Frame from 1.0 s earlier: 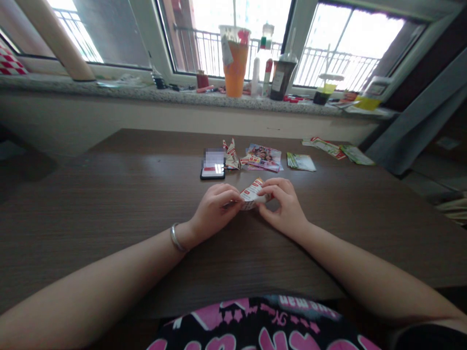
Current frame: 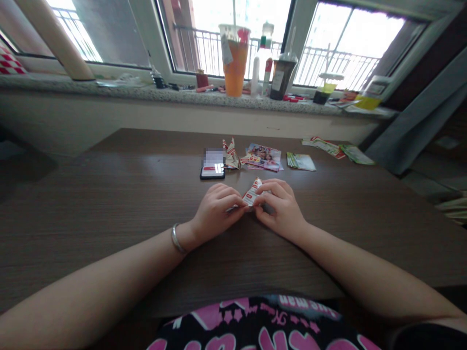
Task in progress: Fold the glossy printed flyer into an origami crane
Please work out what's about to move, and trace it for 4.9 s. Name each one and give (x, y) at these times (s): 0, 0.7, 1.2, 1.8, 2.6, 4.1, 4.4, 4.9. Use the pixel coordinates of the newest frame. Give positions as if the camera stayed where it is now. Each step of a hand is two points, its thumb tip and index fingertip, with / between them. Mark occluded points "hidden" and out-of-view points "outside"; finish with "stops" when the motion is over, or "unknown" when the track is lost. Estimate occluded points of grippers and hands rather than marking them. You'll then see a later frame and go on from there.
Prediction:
folded glossy printed flyer: (252, 193) (256, 192) (262, 186) (251, 189) (248, 194) stops
left hand: (247, 206)/(243, 209) (241, 203)/(236, 205) (234, 195)/(233, 198) (231, 192)/(232, 190) (233, 196)/(233, 185) (240, 217)/(250, 213) (240, 219)/(250, 216) (241, 222)/(252, 217)
right hand: (259, 205)/(255, 207) (266, 198)/(263, 201) (271, 195)/(269, 197) (258, 205)/(257, 206) (266, 195)/(261, 190) (265, 209)/(262, 210) (264, 206)/(262, 206) (264, 200)/(266, 201)

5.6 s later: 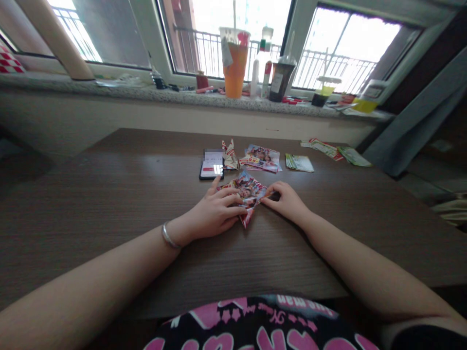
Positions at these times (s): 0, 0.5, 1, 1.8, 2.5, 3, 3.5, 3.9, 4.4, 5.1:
folded glossy printed flyer: (248, 193) (248, 186) (247, 186) (244, 190) (244, 194) (249, 190) (251, 200) (246, 202) (248, 206) (242, 195)
left hand: (240, 218)/(251, 214) (240, 215)/(250, 209) (240, 222)/(250, 212) (246, 227)/(254, 209) (247, 222)/(247, 204) (247, 229)/(252, 207) (246, 221)/(251, 187) (246, 216)/(250, 186) (242, 215)/(251, 188) (242, 203)/(242, 193)
right hand: (262, 199)/(266, 197) (265, 193)/(270, 194) (265, 192)/(270, 193) (260, 195)/(266, 197) (258, 198)/(261, 200) (263, 191)/(268, 184) (260, 198)/(261, 182) (258, 202)/(258, 195) (258, 201)/(258, 201) (256, 203)/(255, 199)

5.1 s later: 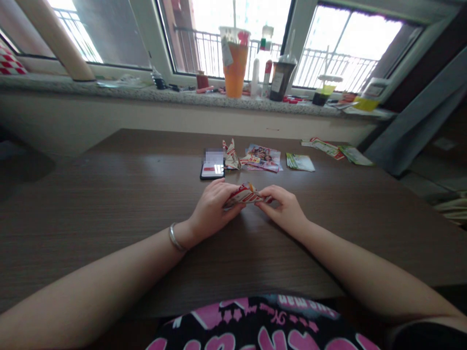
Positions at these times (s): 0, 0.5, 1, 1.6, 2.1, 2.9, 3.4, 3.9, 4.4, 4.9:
left hand: (243, 204)/(242, 194) (243, 203)/(242, 200) (244, 205)/(247, 194) (241, 200)/(244, 199) (247, 208)/(248, 201) (244, 204)/(248, 205) (247, 207)/(247, 206) (242, 202)/(242, 203) stops

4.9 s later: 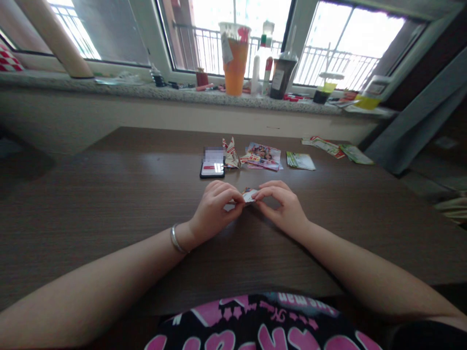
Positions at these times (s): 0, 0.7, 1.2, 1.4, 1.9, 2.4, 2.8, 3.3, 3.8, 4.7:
folded glossy printed flyer: (248, 196) (248, 203) (248, 201) (248, 203) (248, 198) (247, 192) (249, 190) (247, 188) stops
left hand: (242, 201)/(241, 204) (247, 205)/(245, 208) (245, 207)/(244, 211) (245, 207)/(243, 212) (244, 207)/(242, 213) (240, 204)/(238, 211) (242, 204)/(240, 208) (235, 197)/(236, 198) (236, 198)/(235, 194) (227, 192)/(224, 190)
right hand: (259, 201)/(257, 201) (255, 206)/(253, 207) (253, 209)/(252, 209) (256, 208)/(254, 209) (258, 206)/(256, 208) (265, 200)/(263, 201) (262, 197)/(261, 194) (263, 195)/(266, 190) (265, 192)/(272, 183) (267, 193)/(266, 187)

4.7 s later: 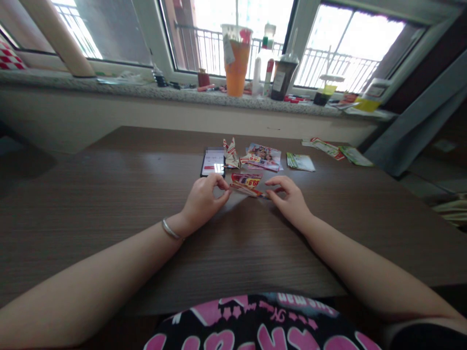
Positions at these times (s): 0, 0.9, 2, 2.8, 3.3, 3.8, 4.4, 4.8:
folded glossy printed flyer: (247, 185) (248, 191) (247, 196) (245, 194) (244, 194) (245, 194) (249, 195) (248, 195)
left hand: (227, 190)/(225, 188) (237, 209)/(247, 196) (241, 227)/(250, 216) (242, 228)/(254, 217) (245, 225)/(255, 214) (246, 225)/(258, 215) (246, 229)/(263, 221) (246, 229)/(261, 216)
right hand: (268, 192)/(266, 185) (259, 204)/(258, 207) (261, 205)/(259, 206) (259, 199)/(257, 200) (260, 198)/(258, 199) (261, 192)/(260, 189) (263, 190)/(265, 184) (261, 192)/(263, 186)

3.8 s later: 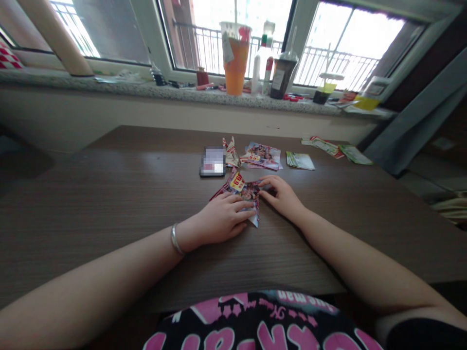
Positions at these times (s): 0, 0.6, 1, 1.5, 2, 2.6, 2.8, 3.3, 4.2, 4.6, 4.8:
folded glossy printed flyer: (244, 193) (248, 194) (248, 195) (249, 194) (251, 200) (248, 203) (246, 202) (239, 194) (244, 194) stops
left hand: (246, 225)/(258, 214) (246, 229)/(262, 221) (246, 228)/(260, 216) (245, 223)/(257, 209) (246, 220)/(253, 189) (246, 218)/(252, 185) (245, 216)/(252, 186) (242, 203)/(242, 176) (242, 199)/(247, 194) (243, 199)/(249, 194) (247, 202)/(246, 194)
right hand: (261, 192)/(259, 188) (263, 189)/(265, 183) (261, 192)/(263, 185) (262, 191)/(264, 184) (259, 192)/(265, 184) (258, 200)/(261, 194) (257, 199)/(262, 195) (257, 200)/(259, 194) (255, 200)/(253, 199) (257, 199)/(256, 200) (258, 198)/(257, 200)

